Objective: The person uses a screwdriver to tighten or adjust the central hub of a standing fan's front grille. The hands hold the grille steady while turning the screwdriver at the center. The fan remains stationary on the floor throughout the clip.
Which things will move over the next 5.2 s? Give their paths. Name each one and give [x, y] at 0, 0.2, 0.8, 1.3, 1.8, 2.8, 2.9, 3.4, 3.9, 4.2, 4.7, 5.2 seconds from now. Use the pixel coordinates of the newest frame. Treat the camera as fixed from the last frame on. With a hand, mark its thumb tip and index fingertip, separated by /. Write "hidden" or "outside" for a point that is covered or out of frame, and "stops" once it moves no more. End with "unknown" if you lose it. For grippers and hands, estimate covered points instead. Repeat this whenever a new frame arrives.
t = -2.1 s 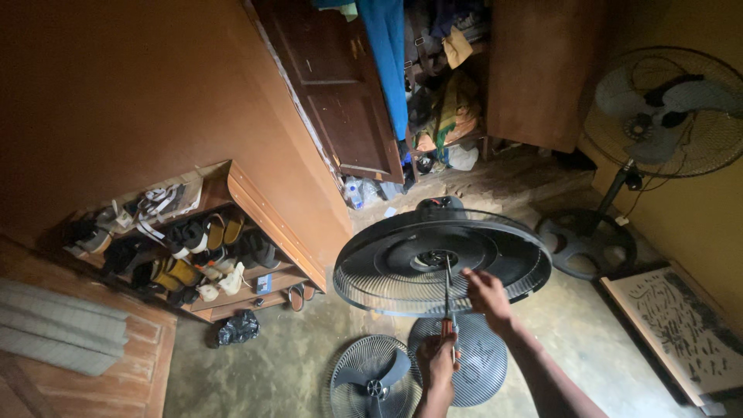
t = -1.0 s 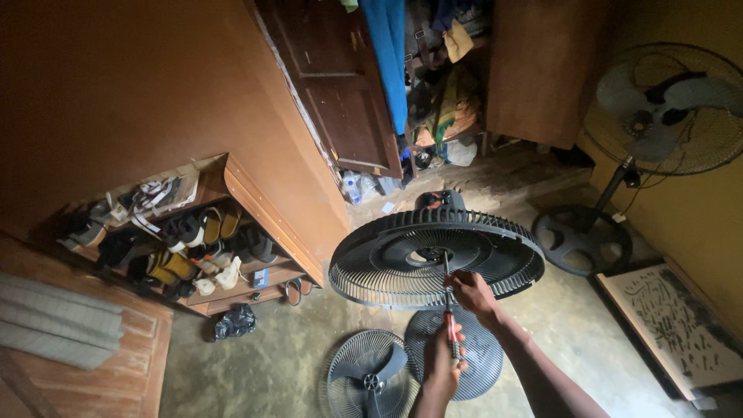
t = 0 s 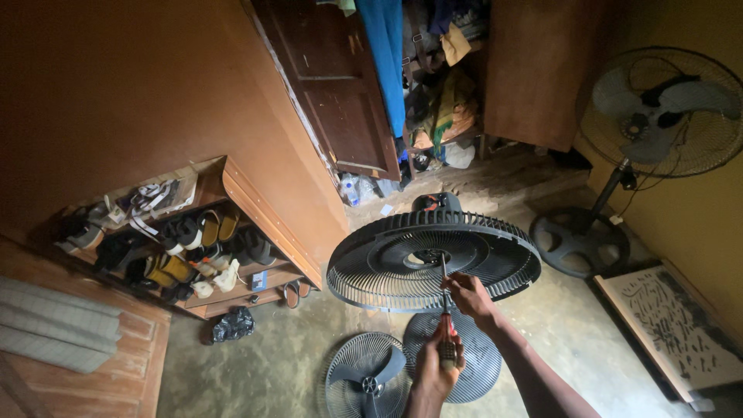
red-handled screwdriver: [446, 317] [449, 318] [448, 317] [447, 318] [444, 318] [447, 316] [444, 317] [442, 316] [457, 314] [464, 313] stops
left hand: [440, 328]/[451, 330] [442, 324]/[452, 334] [445, 320]/[450, 334] [439, 325]/[453, 331] [444, 327]/[447, 334] [444, 326]/[446, 335] [447, 329]/[439, 333] [445, 326]/[444, 329] [447, 321]/[458, 324] [472, 320]/[475, 328] [463, 321]/[471, 331] [465, 327]/[483, 327]
right hand: [446, 279]/[441, 289] [447, 279]/[442, 290] [448, 281]/[443, 290] [451, 280]/[445, 289] [459, 275]/[457, 286] [454, 265]/[448, 263] [455, 264]/[451, 264] [456, 263]/[452, 265] [457, 268]/[450, 267] stops

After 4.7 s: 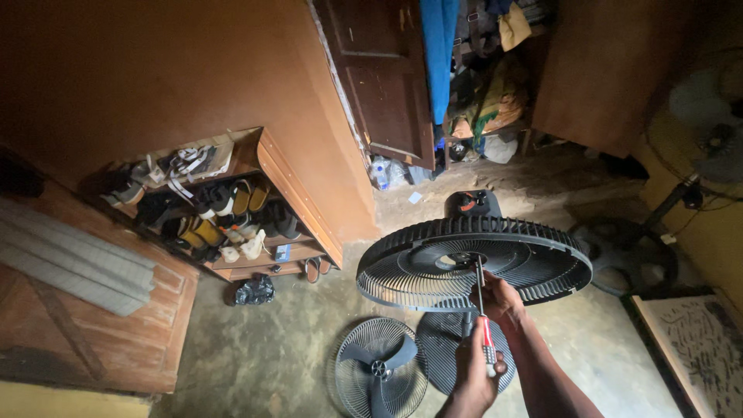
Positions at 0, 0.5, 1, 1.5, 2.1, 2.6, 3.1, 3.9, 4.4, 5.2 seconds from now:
left hand: [477, 325]/[485, 337] [478, 331]/[498, 335] [473, 335]/[489, 337] [473, 330]/[491, 337] [470, 331]/[487, 340] [468, 328]/[486, 334] [469, 331]/[487, 334] [476, 337]/[476, 337] [492, 344]/[489, 340] [477, 337]/[475, 334]

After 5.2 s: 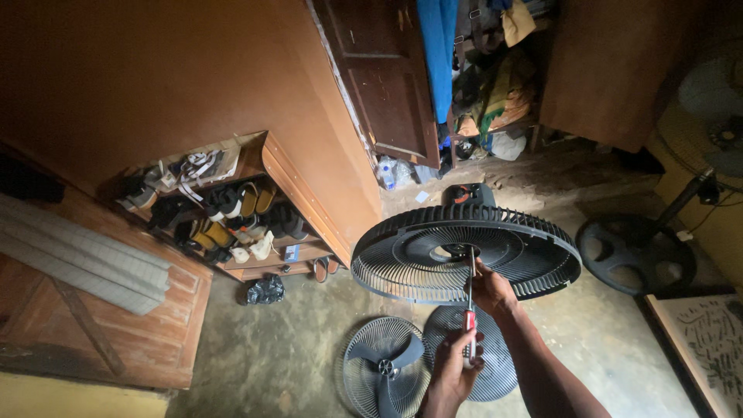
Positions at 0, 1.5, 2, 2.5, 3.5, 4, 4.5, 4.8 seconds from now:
red-handled screwdriver: [470, 310] [471, 309] [473, 308] [467, 309] [463, 312] [456, 311] [446, 310] [441, 309]
black rear fan grille: [466, 255] [465, 254] [466, 253] [466, 252] [465, 254] [469, 254] [484, 251] [488, 251]
left hand: [472, 330]/[471, 327] [473, 326]/[475, 329] [477, 324]/[473, 328] [458, 323]/[468, 328] [460, 328]/[465, 331] [453, 329]/[453, 329] [446, 327]/[445, 325] [441, 327]/[439, 325]
right hand: [480, 262]/[471, 260] [479, 260]/[466, 258] [479, 258]/[467, 258] [479, 258]/[467, 257] [479, 259]/[469, 257] [480, 251]/[468, 251] [491, 243]/[479, 244] [493, 243]/[486, 243]

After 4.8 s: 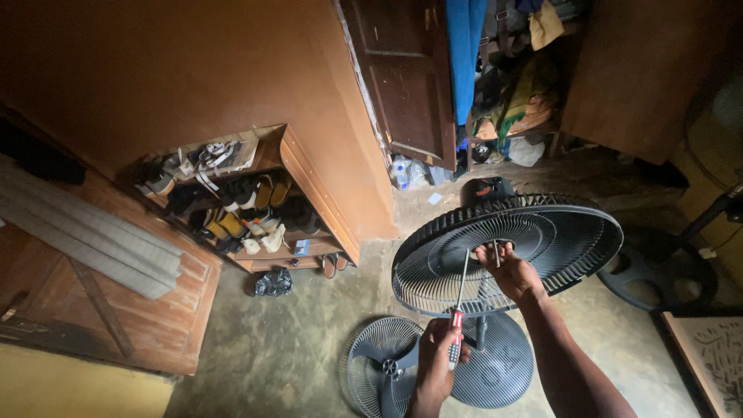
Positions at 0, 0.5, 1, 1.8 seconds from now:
red-handled screwdriver: [457, 309] [461, 315] [427, 262] [423, 244]
black rear fan grille: [505, 253] [505, 253] [507, 256] [515, 267]
left hand: [456, 327]/[453, 325] [469, 342]/[461, 325] [430, 273]/[390, 246] [414, 251]/[406, 253]
right hand: [511, 245]/[503, 246] [511, 244]/[504, 248] [513, 246]/[499, 249] [522, 259]/[506, 268]

